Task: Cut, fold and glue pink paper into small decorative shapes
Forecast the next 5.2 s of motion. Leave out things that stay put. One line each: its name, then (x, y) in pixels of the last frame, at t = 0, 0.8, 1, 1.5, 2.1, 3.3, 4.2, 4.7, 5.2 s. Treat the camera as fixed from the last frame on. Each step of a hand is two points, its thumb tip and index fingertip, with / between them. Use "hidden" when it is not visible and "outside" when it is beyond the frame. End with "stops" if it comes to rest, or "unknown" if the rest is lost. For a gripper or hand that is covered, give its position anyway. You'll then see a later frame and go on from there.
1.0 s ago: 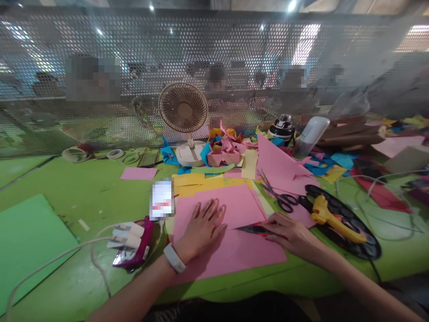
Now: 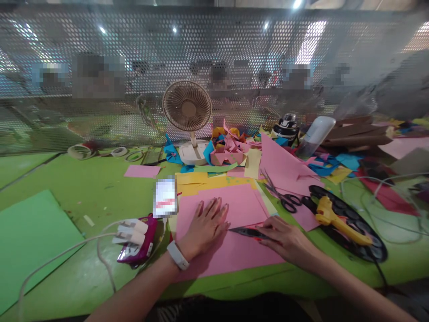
red and black utility knife: (252, 233) (247, 234) (247, 233) (245, 236) (241, 237) (228, 237) (246, 216) (274, 183) (283, 191)
folded pink paper piece: (233, 207) (230, 209) (229, 209) (228, 210) (225, 210) hidden (226, 204) (227, 208) (230, 207)
left hand: (228, 226)/(230, 206) (215, 219)/(216, 202) unknown
right hand: (263, 239)/(254, 230) (256, 241)/(249, 233) (254, 240)/(245, 230) (253, 242)/(243, 232) (248, 242)/(239, 234) (236, 244)/(228, 235) (255, 225)/(248, 215) (265, 207)/(257, 195) (266, 210)/(257, 209)

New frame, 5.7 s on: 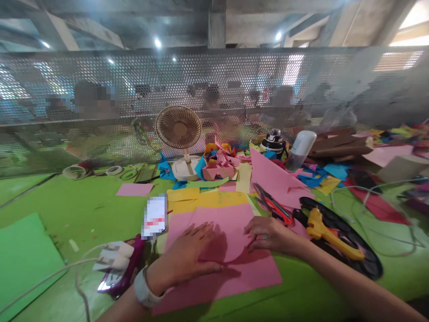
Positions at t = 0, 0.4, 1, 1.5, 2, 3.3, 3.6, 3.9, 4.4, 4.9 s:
folded pink paper piece: (228, 233) (226, 228) (233, 232) (225, 226) (225, 225) (227, 218) stops
left hand: (220, 270)/(221, 229) (230, 247)/(236, 249) (223, 237)/(221, 223) (214, 232)/(216, 216) (213, 251)/(227, 230) (226, 254)/(233, 232) stops
right hand: (250, 250)/(249, 246) (244, 259)/(242, 246) (244, 228)/(253, 237) (242, 264)/(231, 235) (242, 264)/(233, 232) (243, 268)/(235, 231) (242, 267)/(235, 230) (242, 265)/(235, 230) (243, 270)/(237, 230) (244, 272)/(237, 233)

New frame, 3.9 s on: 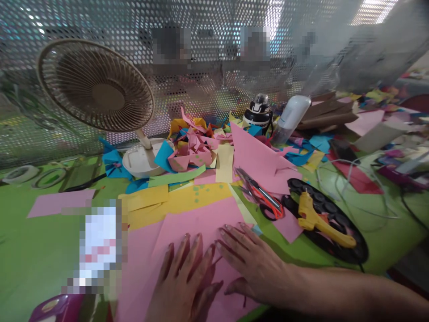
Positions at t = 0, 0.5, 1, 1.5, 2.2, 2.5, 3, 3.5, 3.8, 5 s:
folded pink paper piece: (206, 227) (207, 225) (209, 225) (206, 227) (207, 226) (207, 227) (212, 236) (204, 243) (206, 243) (199, 255)
left hand: (212, 281)/(214, 249) (211, 280)/(215, 248) (211, 280)/(215, 249) (212, 282)/(215, 249) (215, 288)/(215, 249) (218, 294)/(215, 250) (217, 296)/(215, 251) (217, 303)/(214, 255) outside/(220, 259) outside/(191, 308)
right hand: (229, 296)/(218, 246) (232, 302)/(220, 247) (233, 305)/(221, 249) (233, 308)/(221, 250) (235, 309)/(221, 248) (245, 315)/(225, 247) (261, 276)/(254, 228) (241, 316)/(223, 252) (241, 315)/(224, 252) (215, 271)/(227, 256)

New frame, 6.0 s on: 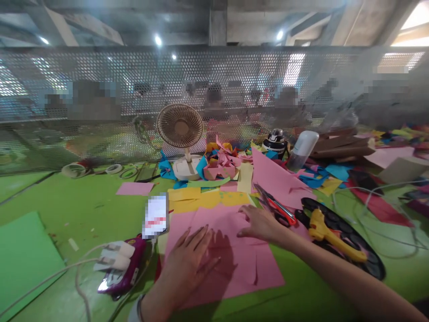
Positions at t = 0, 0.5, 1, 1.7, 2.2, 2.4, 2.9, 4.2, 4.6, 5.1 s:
folded pink paper piece: (225, 225) (229, 209) (230, 220) (231, 229) (233, 222) (233, 220) (233, 216) stops
left hand: (216, 261)/(216, 232) (204, 217)/(193, 204) (212, 213)/(216, 207) (221, 259)/(225, 240) (218, 227)/(212, 236) (219, 224)/(212, 230) (239, 269)/(239, 229) (238, 271)/(238, 232) (241, 274)/(239, 231) (241, 276)/(239, 233)
right hand: (239, 237)/(240, 214) (243, 205)/(245, 207) (252, 204)/(250, 201) (260, 250)/(244, 235) (245, 222)/(253, 229) (244, 220)/(253, 225) (244, 220)/(252, 224) (242, 266)/(238, 230) (260, 241)/(260, 225) (236, 235)/(251, 240)

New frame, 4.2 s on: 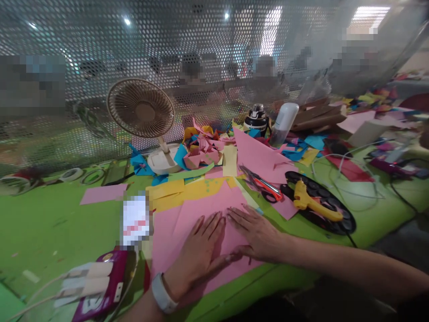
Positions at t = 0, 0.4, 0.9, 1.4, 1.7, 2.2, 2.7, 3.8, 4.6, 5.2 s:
red and black utility knife: (264, 186) (264, 186) (264, 186) (264, 186) (264, 186) (264, 186) (264, 186) (258, 181) (239, 205) (241, 210)
folded pink paper piece: (223, 200) (223, 205) (222, 204) (224, 207) (223, 207) (224, 204) (220, 210) (213, 204) stops
left hand: (231, 260)/(227, 221) (234, 263)/(228, 220) (234, 264)/(229, 222) (235, 267)/(229, 223) (234, 267)/(229, 223) (232, 224)/(221, 238) (208, 235)/(191, 254) (220, 246)/(218, 216) unknown
right hand: (234, 253)/(227, 218) (249, 225)/(248, 209) (225, 224)/(240, 225) (242, 216)/(253, 213) (230, 227)/(245, 222) (232, 225)/(243, 220) (231, 225)/(246, 223) (265, 185)/(263, 179) (248, 203)/(245, 194) (252, 207)/(244, 199)

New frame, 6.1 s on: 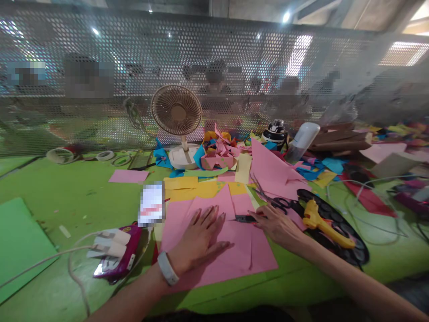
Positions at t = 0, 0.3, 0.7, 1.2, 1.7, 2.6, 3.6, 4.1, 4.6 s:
red and black utility knife: (249, 219) (246, 219) (244, 220) (246, 219) (243, 220) (233, 221) (236, 224) (234, 227) (231, 226)
right hand: (258, 223)/(248, 213) (254, 225)/(246, 213) (254, 226)/(247, 214) (255, 223)/(248, 212) (252, 225)/(245, 215) (242, 225)/(236, 219) (244, 228)/(237, 221) (244, 230)/(238, 224) (239, 230)/(232, 224)

